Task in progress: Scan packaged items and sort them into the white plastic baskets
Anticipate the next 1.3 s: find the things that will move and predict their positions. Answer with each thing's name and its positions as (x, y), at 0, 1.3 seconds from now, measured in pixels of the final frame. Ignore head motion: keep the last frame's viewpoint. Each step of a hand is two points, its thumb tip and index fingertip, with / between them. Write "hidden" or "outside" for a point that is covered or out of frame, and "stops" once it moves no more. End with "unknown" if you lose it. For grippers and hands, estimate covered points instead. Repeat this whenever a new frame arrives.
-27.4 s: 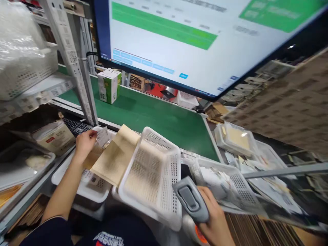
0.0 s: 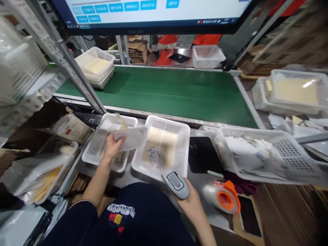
gray handheld barcode scanner: (176, 183) (163, 177)
flat plastic packet with white label: (130, 138) (158, 150)
right hand: (171, 187)/(173, 183) (165, 185)/(162, 178)

